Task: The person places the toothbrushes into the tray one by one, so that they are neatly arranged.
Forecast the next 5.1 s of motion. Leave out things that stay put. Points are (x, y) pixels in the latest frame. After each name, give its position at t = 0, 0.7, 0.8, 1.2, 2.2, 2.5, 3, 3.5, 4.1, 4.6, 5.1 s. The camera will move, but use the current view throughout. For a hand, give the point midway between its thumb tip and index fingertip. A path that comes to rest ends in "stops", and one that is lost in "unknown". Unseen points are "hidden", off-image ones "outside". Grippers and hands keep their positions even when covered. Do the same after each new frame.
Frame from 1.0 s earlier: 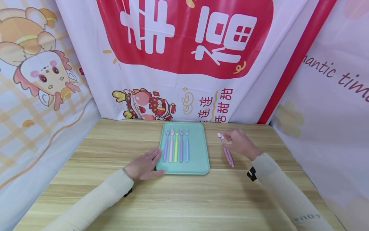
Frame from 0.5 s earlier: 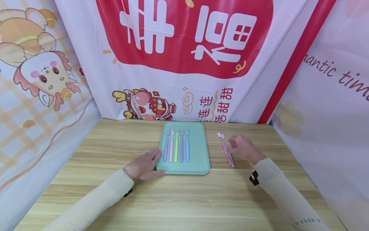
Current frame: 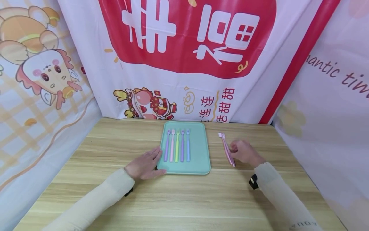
pink toothbrush: (229, 150) (229, 150) (229, 150) (229, 149) (232, 144) (233, 143) (231, 142) (226, 141) (219, 141) (211, 142) (203, 141)
right hand: (226, 152) (225, 152) (225, 152) (226, 151) (228, 148) (230, 147) (228, 146) (223, 144) (215, 146) (208, 147) (200, 146)

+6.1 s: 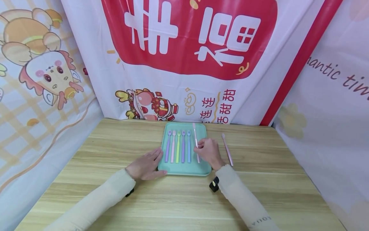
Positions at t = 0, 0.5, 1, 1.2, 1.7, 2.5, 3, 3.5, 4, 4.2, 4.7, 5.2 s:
right hand: (193, 147) (192, 149) (191, 150) (190, 150) (190, 151) (190, 151) (193, 151) (199, 145) (214, 144) (220, 145) (227, 148) (225, 153)

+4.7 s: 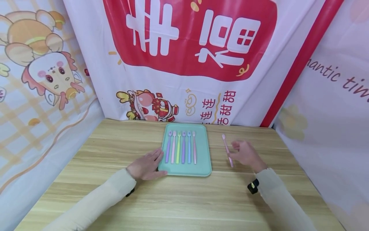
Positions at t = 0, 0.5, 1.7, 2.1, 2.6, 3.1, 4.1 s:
pink toothbrush: (228, 151) (228, 150) (228, 150) (228, 149) (222, 145) (213, 144) (204, 143)
right hand: (226, 149) (225, 154) (225, 152) (224, 151) (219, 148) (210, 146) (200, 143)

